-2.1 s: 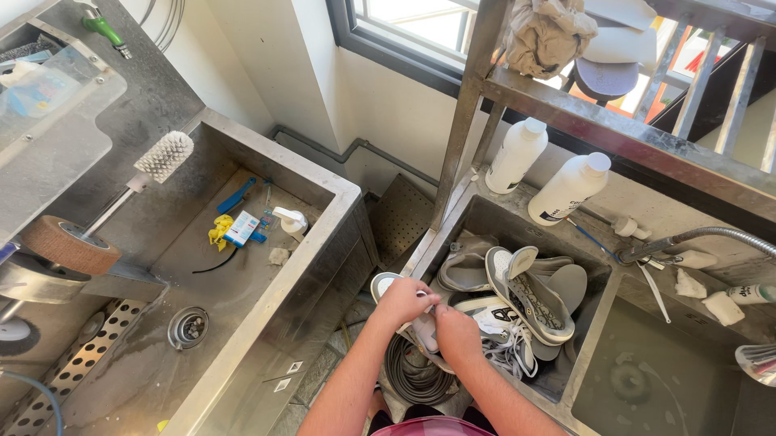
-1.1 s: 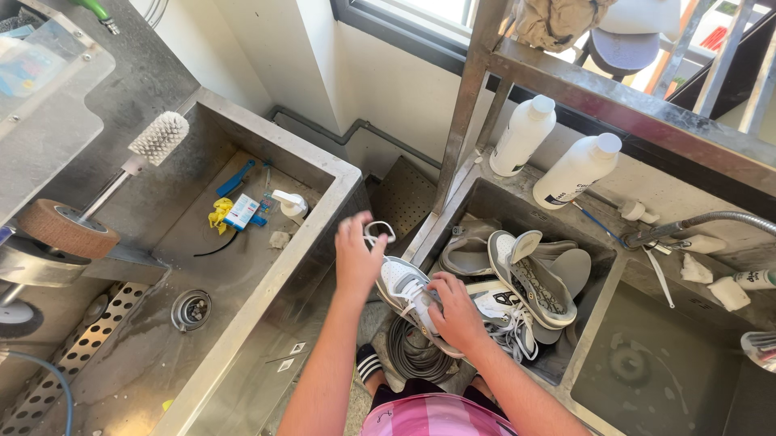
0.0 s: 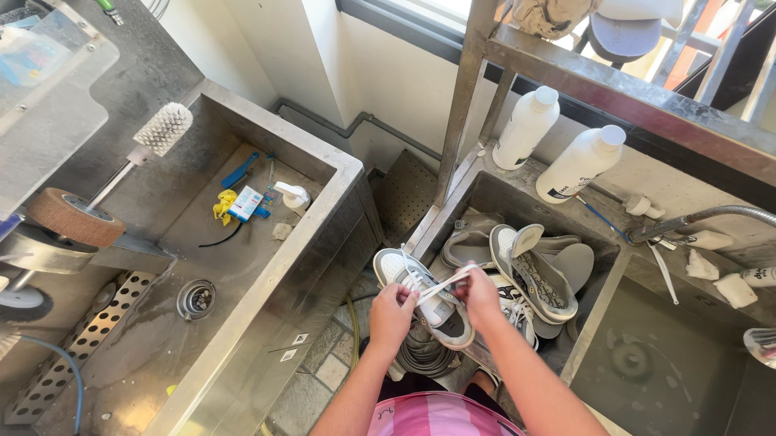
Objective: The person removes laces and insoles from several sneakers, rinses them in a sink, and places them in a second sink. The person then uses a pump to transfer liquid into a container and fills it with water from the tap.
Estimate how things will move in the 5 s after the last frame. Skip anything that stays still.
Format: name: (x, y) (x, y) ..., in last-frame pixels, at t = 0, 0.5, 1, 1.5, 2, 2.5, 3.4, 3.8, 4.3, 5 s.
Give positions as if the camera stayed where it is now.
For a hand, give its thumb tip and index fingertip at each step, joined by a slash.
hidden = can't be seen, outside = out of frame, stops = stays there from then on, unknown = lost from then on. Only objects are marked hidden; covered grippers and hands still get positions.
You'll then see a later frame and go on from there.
grey and white sneaker: (424, 300) (421, 252) (388, 263) (395, 263) (416, 248) (398, 240) (462, 216) (477, 223) (457, 239) (524, 204)
white shoelace: (434, 288) (425, 230) (373, 239) (381, 238) (408, 212) (389, 214) (445, 188) (427, 208) (440, 197) (443, 178)
left hand: (417, 293)/(409, 298) (406, 243)/(400, 237) (367, 243)/(361, 241) (393, 268)/(373, 252) (406, 241)/(392, 243) (380, 224)/(374, 238) (399, 222)/(421, 204) (380, 217)/(386, 218) (438, 218)/(436, 206) (376, 188)/(373, 188)
right hand: (468, 254)/(457, 264) (495, 172)/(504, 162) (397, 259)/(421, 224) (404, 257)/(429, 220) (427, 243)/(449, 208) (414, 236)/(429, 210) (486, 211)/(485, 202) (501, 218)/(502, 212) (476, 226)/(475, 227) (545, 200)/(548, 202)

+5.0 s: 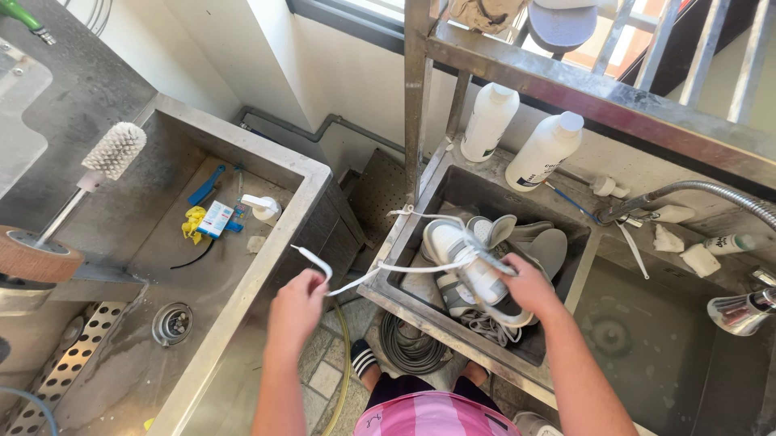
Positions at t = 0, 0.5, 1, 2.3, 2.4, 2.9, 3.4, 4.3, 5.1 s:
grey and white sneaker: (477, 271) (440, 306) (412, 297) (394, 303) (393, 303) (391, 310) (381, 310) (382, 316) (383, 304)
white shoelace: (390, 265) (395, 246) (391, 253) (341, 272) (335, 267) (334, 283) (350, 295) (349, 311) (346, 237)
left hand: (323, 286)/(320, 284) (427, 301)/(419, 289) (412, 294)/(407, 291) (388, 288)/(384, 280) (387, 285)/(383, 280) (390, 291)/(381, 278) (337, 266)/(326, 261) (373, 294)/(375, 283) (375, 281)/(370, 260)
right hand: (495, 269)/(499, 266) (455, 298)/(455, 297) (432, 300)/(437, 288) (415, 315)/(402, 277) (414, 307)/(401, 274) (411, 307)/(396, 284) (415, 316)/(391, 286) (407, 314)/(388, 285) (407, 309)/(388, 284)

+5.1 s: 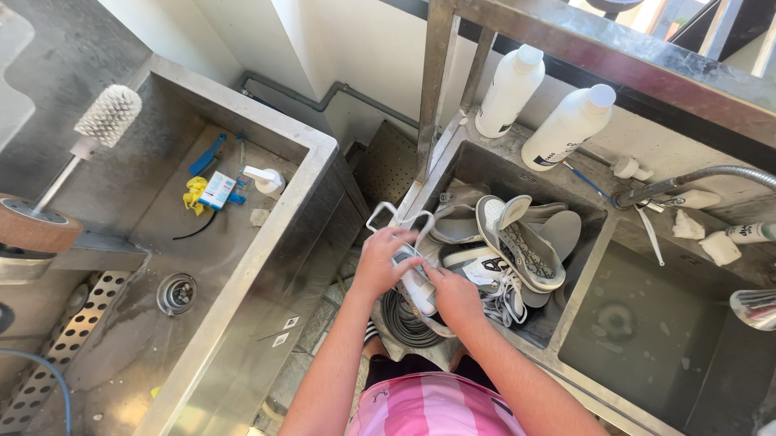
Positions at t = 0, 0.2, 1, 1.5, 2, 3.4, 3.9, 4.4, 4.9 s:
grey and white sneaker: (418, 282) (421, 285) (412, 265) (429, 259) (426, 247) (442, 244) (439, 251) (428, 272) (431, 274)
white shoelace: (388, 217) (401, 221) (406, 244) (414, 241) (414, 231) (442, 221) (441, 222) (420, 256) (419, 255)
left hand: (415, 261)/(411, 240) (428, 253)/(423, 251) (387, 262)/(384, 259) (415, 261)/(412, 262) (421, 255)/(421, 247) (436, 231)/(428, 232) (429, 241)/(425, 239) (422, 280)/(415, 271) (417, 288)/(414, 283)
right hand: (441, 287)/(424, 263) (443, 287)/(427, 263) (409, 278)/(411, 270) (426, 268)/(430, 252) (425, 254)/(421, 242) (444, 252)/(455, 224) (437, 258)/(448, 225) (428, 276)/(443, 247) (433, 278)/(444, 255)

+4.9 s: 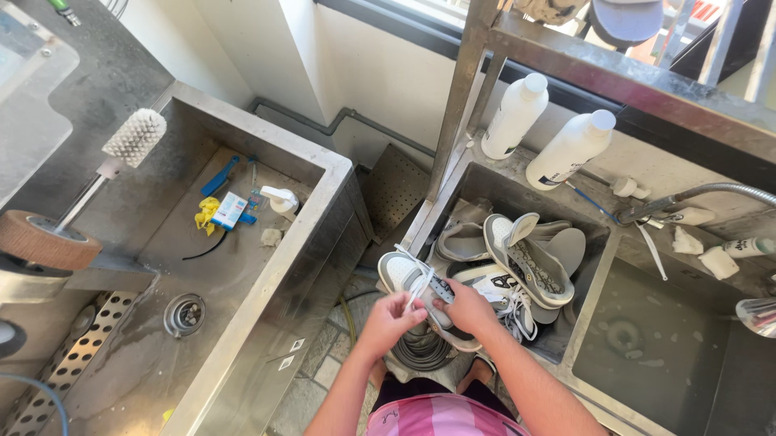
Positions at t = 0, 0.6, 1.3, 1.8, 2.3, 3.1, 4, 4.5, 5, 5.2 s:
grey and white sneaker: (430, 299) (430, 298) (447, 299) stops
white shoelace: (420, 281) (417, 281) (412, 306) (409, 306) (407, 302) stops
left hand: (419, 314)/(415, 309) (375, 310)/(399, 282) (420, 337)/(411, 313) (393, 324)/(399, 326) (404, 318)/(403, 316) (398, 321)/(398, 317) (375, 333)/(374, 336) (385, 324)/(394, 322) (383, 334)/(403, 317) (380, 326)/(399, 321)
right hand: (433, 304)/(443, 281) (431, 307)/(443, 282) (535, 261)/(545, 254) (539, 267)/(572, 249) (481, 257)/(510, 238) (542, 269)/(558, 252) (529, 268)/(542, 258) (524, 264)/(526, 251) (522, 258)/(523, 255) (539, 254)/(541, 242)

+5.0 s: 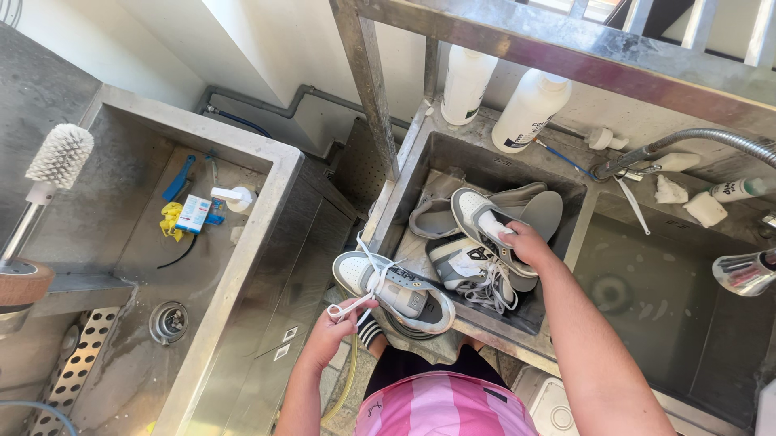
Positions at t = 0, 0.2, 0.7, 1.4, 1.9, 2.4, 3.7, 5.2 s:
grey and white sneaker: (395, 293) (395, 293) (395, 293) (395, 293) (395, 293) (395, 293) (395, 293) (393, 267)
white shoelace: (370, 291) (369, 291) (372, 283) (368, 277) (344, 263) (344, 263) (344, 263) (295, 260)
grey and white sneaker without lace: (490, 228) (495, 224) (489, 219) (496, 223) (444, 244) (417, 237) (438, 237) (496, 202)
left hand: (354, 325)/(374, 307) (350, 318)/(370, 311) (360, 308)/(359, 311) (344, 287)/(322, 263) (398, 279)/(375, 231) (397, 284)/(365, 257) (405, 255)/(389, 230) (246, 264)/(249, 255)
right hand: (494, 230)/(496, 226) (510, 225)/(513, 212) (496, 228)/(510, 225) (524, 236)/(532, 219) (482, 233)/(476, 208) (463, 257)/(460, 223) (473, 253)/(485, 207) (423, 265)/(415, 238)

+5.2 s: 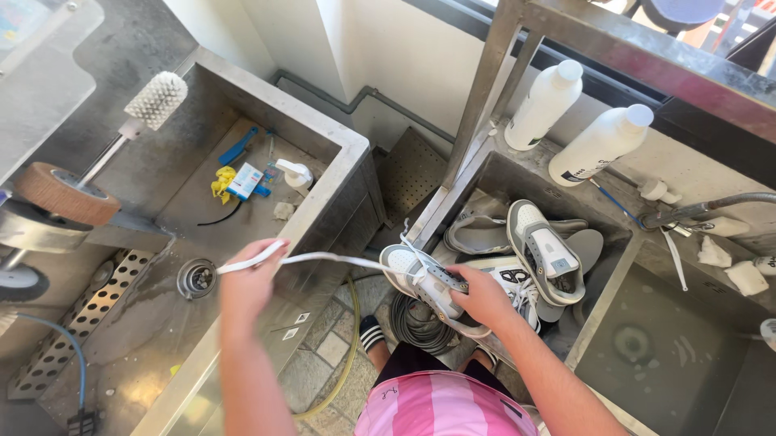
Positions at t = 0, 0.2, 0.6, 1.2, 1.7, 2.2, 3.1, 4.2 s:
grey and white sneaker: (434, 289) (426, 287) (420, 278) (449, 289) (521, 282) (524, 285) (551, 292) (571, 290)
white shoelace: (327, 258) (386, 233) (416, 254) (419, 260) (364, 262) (414, 265) (458, 276) (451, 314)
left hand: (279, 251)/(282, 243) (371, 272)/(361, 273) (427, 281)/(420, 275) (440, 278)/(439, 281) (246, 236)/(242, 258) (341, 214)/(346, 216) (469, 276)/(458, 277) (453, 310)/(446, 315)
right hand: (451, 293)/(448, 263) (437, 287)/(427, 265) (433, 285)/(436, 277) (465, 296)/(455, 268) (543, 291)/(535, 266) (534, 297)/(535, 272) (535, 302)/(539, 276) (555, 302)/(562, 288)

